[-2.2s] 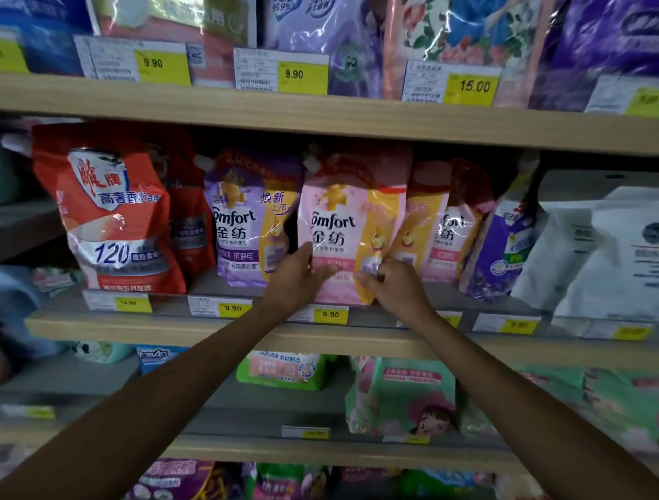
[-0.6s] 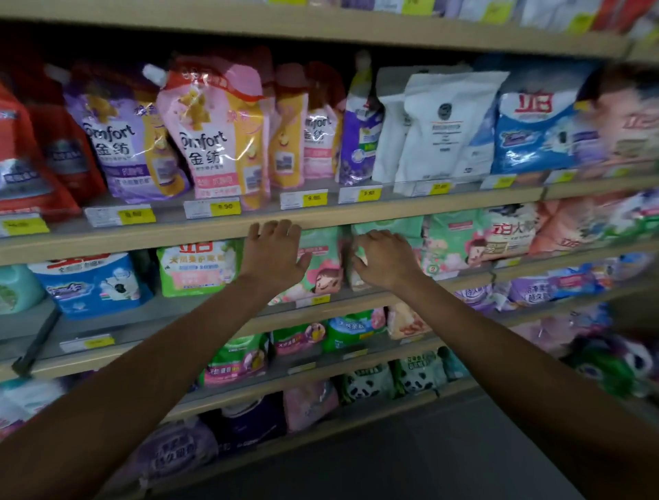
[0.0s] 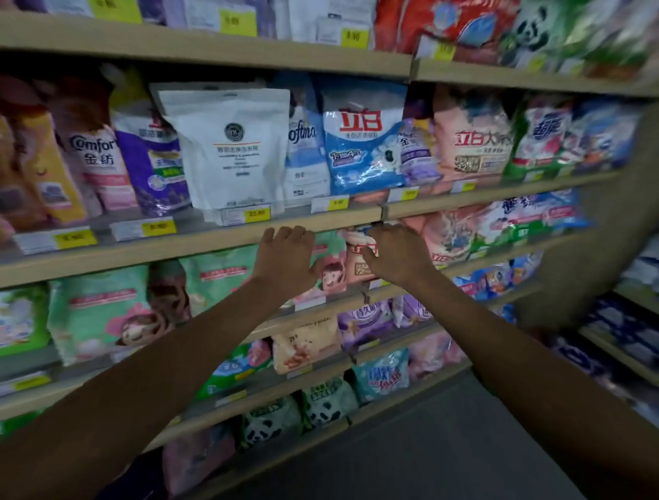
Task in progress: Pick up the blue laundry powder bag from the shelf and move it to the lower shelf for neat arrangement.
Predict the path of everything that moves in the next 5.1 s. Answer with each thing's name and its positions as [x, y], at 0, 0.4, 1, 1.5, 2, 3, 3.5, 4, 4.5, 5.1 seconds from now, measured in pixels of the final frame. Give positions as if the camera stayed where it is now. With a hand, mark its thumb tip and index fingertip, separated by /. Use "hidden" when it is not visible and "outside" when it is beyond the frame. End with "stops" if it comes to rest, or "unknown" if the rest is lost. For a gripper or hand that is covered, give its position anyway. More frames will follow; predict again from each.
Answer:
blue laundry powder bag: [362, 136] [362, 136] [366, 138] [369, 137] [376, 133] [412, 236] [40, 339] outside outside outside
left hand: [322, 258]/[306, 236] [354, 184]/[339, 160] [354, 178]/[330, 150] [355, 172]/[339, 154] [363, 152]/[350, 140] [373, 264]/[362, 241] [30, 376]/[15, 347] outside outside outside
right hand: [365, 244]/[370, 232] [392, 179]/[400, 173] [374, 161]/[397, 149] [378, 160]/[381, 157] [391, 153]/[394, 152] [413, 269]/[408, 264] [130, 347]/[146, 354] outside outside outside

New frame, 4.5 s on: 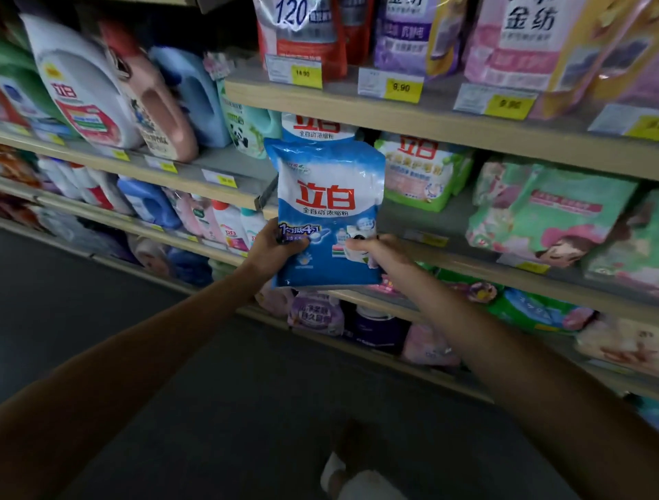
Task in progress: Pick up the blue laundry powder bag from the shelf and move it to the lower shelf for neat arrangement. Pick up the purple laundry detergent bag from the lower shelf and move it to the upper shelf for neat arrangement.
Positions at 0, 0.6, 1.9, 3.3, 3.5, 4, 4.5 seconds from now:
blue laundry powder bag: [327, 213] [306, 157] [306, 167] [321, 169] stops
left hand: [306, 241]/[298, 225] [285, 173]/[281, 158] [285, 174]/[282, 161] outside outside outside outside
right hand: [346, 239]/[362, 250] [321, 172]/[328, 177] [312, 182]/[327, 183] outside outside unknown

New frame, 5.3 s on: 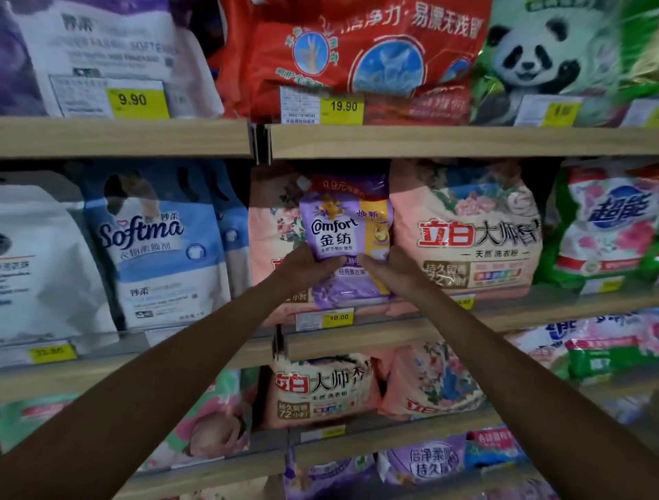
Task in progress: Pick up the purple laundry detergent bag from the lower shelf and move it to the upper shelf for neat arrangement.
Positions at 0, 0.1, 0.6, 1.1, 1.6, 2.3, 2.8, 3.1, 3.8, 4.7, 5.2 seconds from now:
purple Comfort pouch: [347, 239] [346, 238] [346, 238] [299, 290] [22, 472] outside outside outside outside outside outside
left hand: [342, 261]/[339, 255] [341, 262]/[331, 256] [333, 259]/[326, 262] [284, 303]/[280, 300] [65, 454]/[65, 456] outside outside outside outside outside outside
right hand: [357, 255]/[362, 268] [358, 256]/[360, 265] [357, 254]/[365, 257] [314, 297]/[319, 301] [104, 445]/[102, 478] outside outside outside outside outside outside

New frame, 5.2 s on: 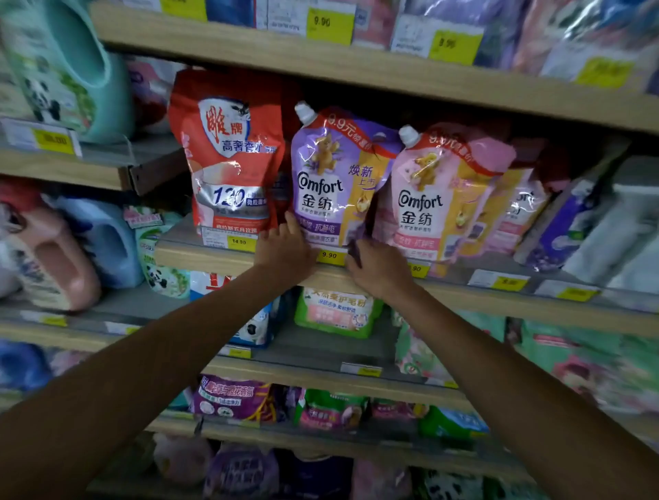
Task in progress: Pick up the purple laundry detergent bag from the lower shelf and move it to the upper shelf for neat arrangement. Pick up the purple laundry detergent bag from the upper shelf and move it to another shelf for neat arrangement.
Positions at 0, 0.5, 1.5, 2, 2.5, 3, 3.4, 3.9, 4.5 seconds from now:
left hand: [312, 244]/[288, 215] [394, 277]/[372, 239] [24, 454]/[24, 265] unknown
right hand: [347, 250]/[361, 238] [437, 282]/[437, 261] [169, 385]/[257, 255] unknown

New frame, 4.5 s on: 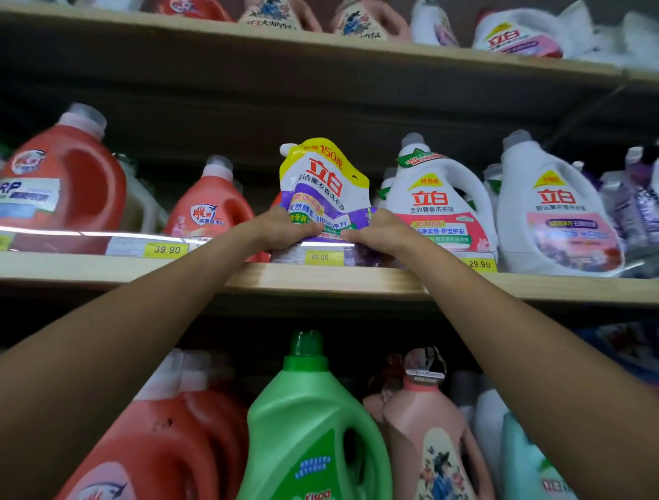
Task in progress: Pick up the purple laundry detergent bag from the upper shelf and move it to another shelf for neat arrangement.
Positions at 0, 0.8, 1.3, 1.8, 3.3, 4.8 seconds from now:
purple and white detergent pouch with yellow top: [324, 203] [333, 145] [388, 122] outside outside outside
left hand: [323, 225]/[305, 230] [328, 187]/[294, 148] [403, 150]/[337, 104] outside/[624, 192] outside outside
right hand: [337, 231]/[351, 233] [354, 190]/[378, 182] [436, 163]/[445, 154] outside outside outside

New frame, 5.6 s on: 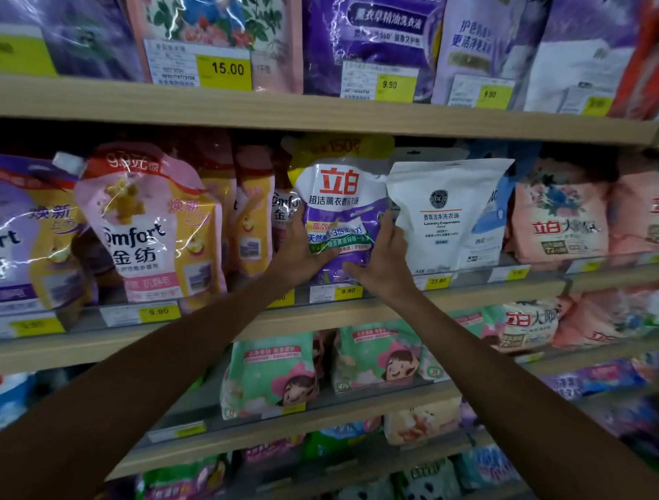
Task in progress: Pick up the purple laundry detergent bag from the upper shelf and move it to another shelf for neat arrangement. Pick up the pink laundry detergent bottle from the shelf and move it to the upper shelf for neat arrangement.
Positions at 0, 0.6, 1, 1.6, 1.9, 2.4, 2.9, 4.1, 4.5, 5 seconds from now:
left hand: [345, 247]/[308, 205] [342, 271]/[294, 214] [334, 276]/[304, 221] [354, 280]/[324, 220] [325, 281]/[313, 244] [251, 361]/[234, 320] [119, 485]/[106, 422] outside outside outside
right hand: [345, 263]/[389, 210] [363, 262]/[364, 237] [371, 264]/[370, 245] [361, 268]/[367, 244] [350, 273]/[360, 262] [299, 339]/[312, 314] [185, 442]/[213, 412] outside outside outside

